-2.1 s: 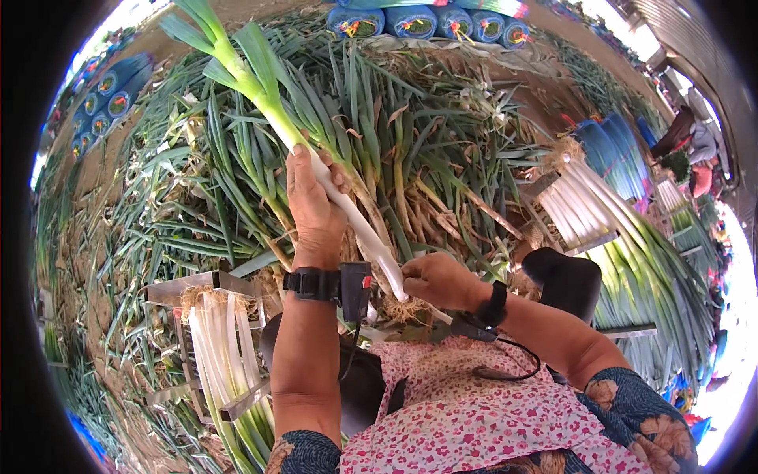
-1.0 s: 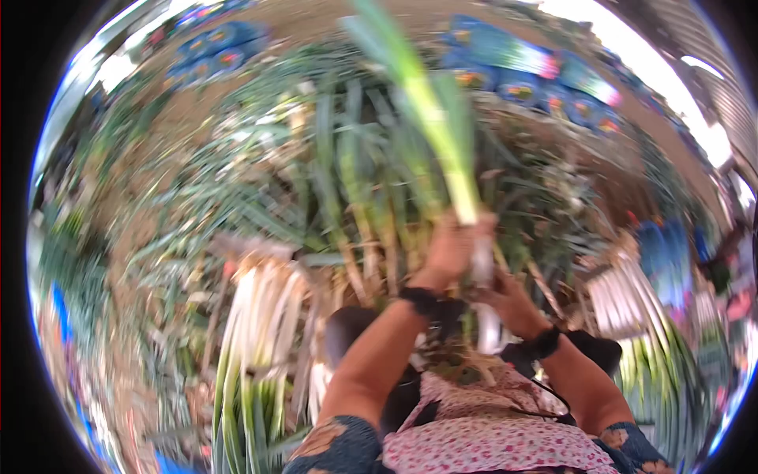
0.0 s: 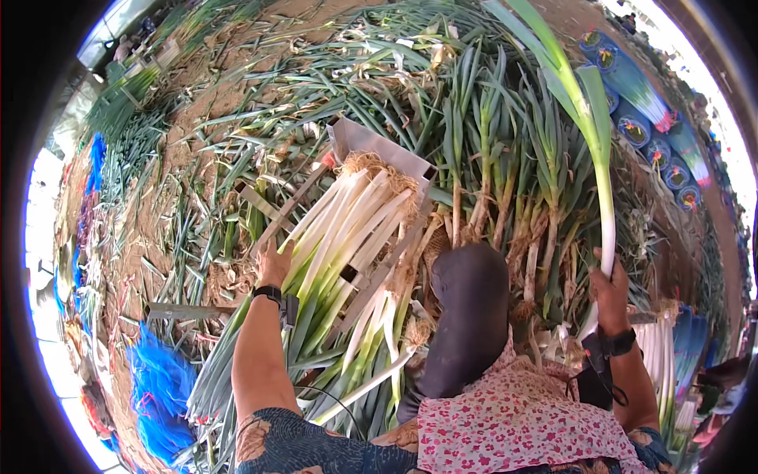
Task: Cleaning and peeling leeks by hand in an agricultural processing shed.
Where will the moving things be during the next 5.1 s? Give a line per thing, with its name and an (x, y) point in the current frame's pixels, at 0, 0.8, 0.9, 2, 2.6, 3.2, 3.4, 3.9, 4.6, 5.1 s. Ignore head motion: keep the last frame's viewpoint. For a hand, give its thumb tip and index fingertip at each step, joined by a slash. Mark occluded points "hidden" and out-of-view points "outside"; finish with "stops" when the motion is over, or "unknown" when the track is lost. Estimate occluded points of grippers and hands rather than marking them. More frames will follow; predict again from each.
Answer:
peeled leek with long white stalk: (602, 172) (229, 261) (234, 264) (295, 266) (312, 239) hidden hidden hidden hidden hidden
small bunch of peeled leeks: hidden hidden hidden (285, 235) (285, 235) (294, 253) (294, 249) (243, 246) (373, 365) hidden
left hand: (297, 243)/(278, 234) (313, 253)/(301, 243) (314, 253)/(302, 242) (277, 275)/(269, 264) (286, 264)/(266, 248) (324, 277)/(302, 244) (321, 276)/(298, 241) (240, 266)/(227, 216) (351, 386)/(340, 355) (518, 154)/(515, 147)
right hand: (596, 269)/(597, 252) (286, 204)/(262, 189) (285, 210)/(264, 198) (337, 204)/(329, 191) (555, 288)/(553, 278) (561, 340)/(560, 333) (560, 340)/(559, 332) (559, 334)/(555, 327) (565, 343)/(560, 335) (547, 282)/(543, 284)

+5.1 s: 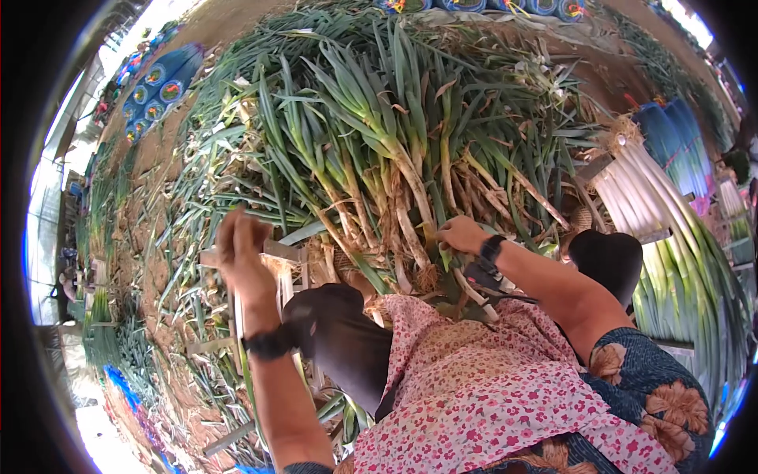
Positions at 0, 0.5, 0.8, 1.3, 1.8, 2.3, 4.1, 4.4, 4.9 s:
leek with yellowish outer skin: hidden (373, 175) (373, 175) (372, 167) (431, 185) (404, 150) (688, 230) (688, 230) hidden
thick leek with fanned green leaves: (393, 148) (393, 148) (393, 148) (393, 148) (393, 148) (393, 148) (393, 148) (393, 148) (417, 154)
left hand: (239, 224)/(239, 215) (286, 155)/(286, 151) (276, 163)/(278, 157) (299, 158)/(300, 154) (424, 179)/(433, 172) (397, 133)/(394, 123) (437, 183)/(437, 187) (319, 136)/(325, 147) (299, 147)/(307, 154)
right hand: (433, 234)/(438, 234) (427, 212)/(438, 202) (428, 193)/(433, 188) (373, 215)/(373, 218) (529, 331)/(515, 292) (456, 223)/(444, 229) unknown

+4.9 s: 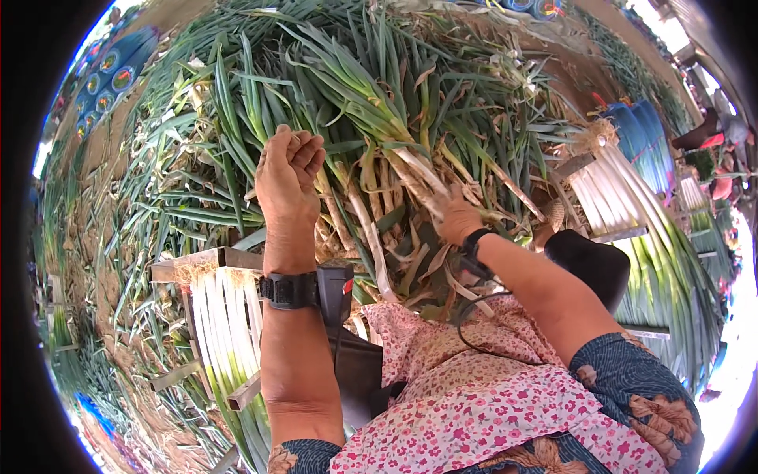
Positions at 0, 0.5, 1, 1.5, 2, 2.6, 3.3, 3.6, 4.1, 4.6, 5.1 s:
thick leek with fanned green leaves: (398, 145) (404, 120) (394, 127) (385, 147) (388, 146) (343, 135) (355, 153) (317, 175) (269, 186) (347, 145) (359, 146)
outer leek leaf with withered sheath: hidden hidden hidden (363, 43) (386, 51) (507, 103) hidden hidden hidden hidden hidden
long green outer leek leaf: hidden hidden hidden hidden hidden hidden (339, 46) (480, 98) (490, 210) (400, 55) (400, 55)
left hand: (282, 130)/(292, 140) (315, 128)/(326, 133) (377, 114)/(405, 107) (384, 127)/(392, 119) (387, 135)/(393, 130) (317, 126)/(343, 122) (349, 113)/(370, 119) (286, 118)/(300, 132) (197, 145)/(232, 144) (308, 109)/(345, 112) (330, 114)/(363, 111)
right hand: (442, 222)/(440, 194) (478, 183)/(485, 177) (544, 271)/(519, 269) (418, 158)/(400, 147) (406, 156)/(407, 139) (516, 160)/(515, 163) (392, 171)/(386, 167) (462, 241)/(463, 235) (562, 241)/(569, 244) (395, 142)/(401, 153) (385, 153)/(392, 160)

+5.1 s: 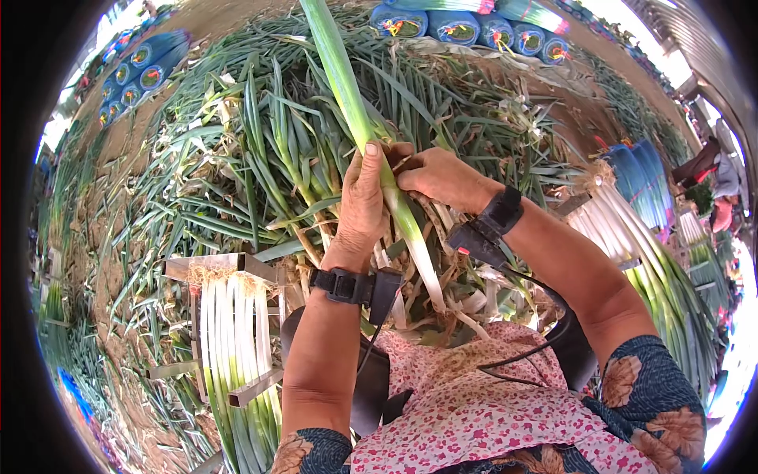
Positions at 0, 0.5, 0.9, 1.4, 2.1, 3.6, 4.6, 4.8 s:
thick leek with fanned green leaves: (383, 175) (383, 181) (381, 179) (383, 171) (409, 181) (346, 176) (342, 171) (333, 167)
left hand: (367, 142)/(391, 144) (371, 140)/(390, 148) (368, 147)/(395, 155) (368, 146)/(372, 135) (370, 143)/(389, 127) (324, 137)/(365, 131) (340, 137)/(332, 147) (330, 135)/(322, 147)
right hand: (406, 182)/(410, 189) (407, 206)/(416, 201) (430, 211)/(438, 211) (441, 213)/(443, 198) (423, 209)/(423, 194) (448, 289)/(442, 283) (400, 241)/(408, 235) (421, 228)/(425, 229)

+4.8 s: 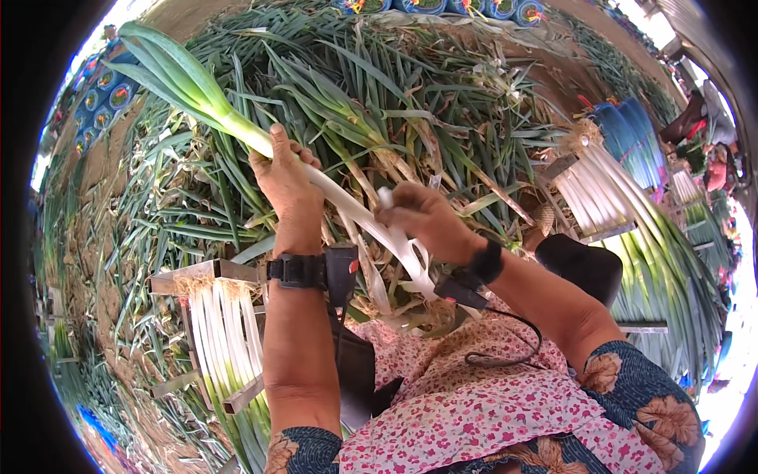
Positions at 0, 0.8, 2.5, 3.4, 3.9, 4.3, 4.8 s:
thick leek with fanned green leaves: (287, 159) (251, 182) (143, 302) (145, 336) (154, 320) (146, 363) (189, 443)
left hand: (278, 126)/(274, 140) (216, 147)/(223, 153) (104, 280)/(115, 270) (102, 329)/(108, 301) (118, 331)/(115, 308) (112, 371)/(119, 366) (189, 466)/(185, 454)
right hand: (386, 211)/(391, 211) (519, 258)/(523, 256) (362, 350)/(360, 340) (369, 373)/(367, 362) (383, 276)/(376, 237) (356, 346)/(337, 314) (251, 291)/(237, 261)

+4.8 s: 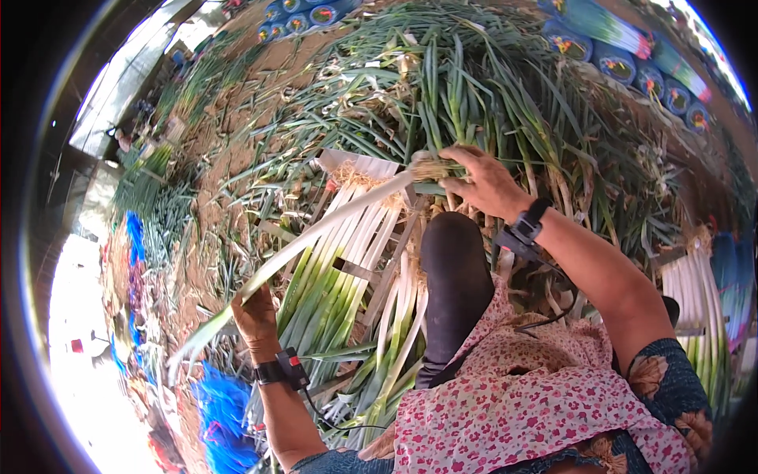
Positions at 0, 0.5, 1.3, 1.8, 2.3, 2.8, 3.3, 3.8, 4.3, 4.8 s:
thick leek with fanned green leaves: (270, 268) (299, 284) (322, 258) hidden hidden hidden hidden hidden hidden hidden
leek with brown skin and drooping leaves: (550, 170) (550, 170) (550, 170) (550, 173) (559, 146) (570, 157) (577, 119) (529, 146) (558, 175) (603, 188)
left hand: (238, 291)/(245, 280) (279, 301)/(284, 292) (310, 295)/(313, 298) (466, 124)/(465, 130) (502, 122)/(507, 123) (545, 130)/(543, 124) (572, 192)/(570, 193) (533, 131)/(539, 128) (538, 135)/(524, 132) (494, 125)/(492, 115)
right hand: (447, 184)/(447, 161) (564, 256)/(562, 254) (567, 279)/(567, 278) (566, 228)/(574, 224) (577, 209)/(572, 213) (593, 294)/(584, 287) (600, 258)/(592, 252) (557, 245)/(560, 229) (562, 224)/(570, 203) (599, 214)/(590, 211)

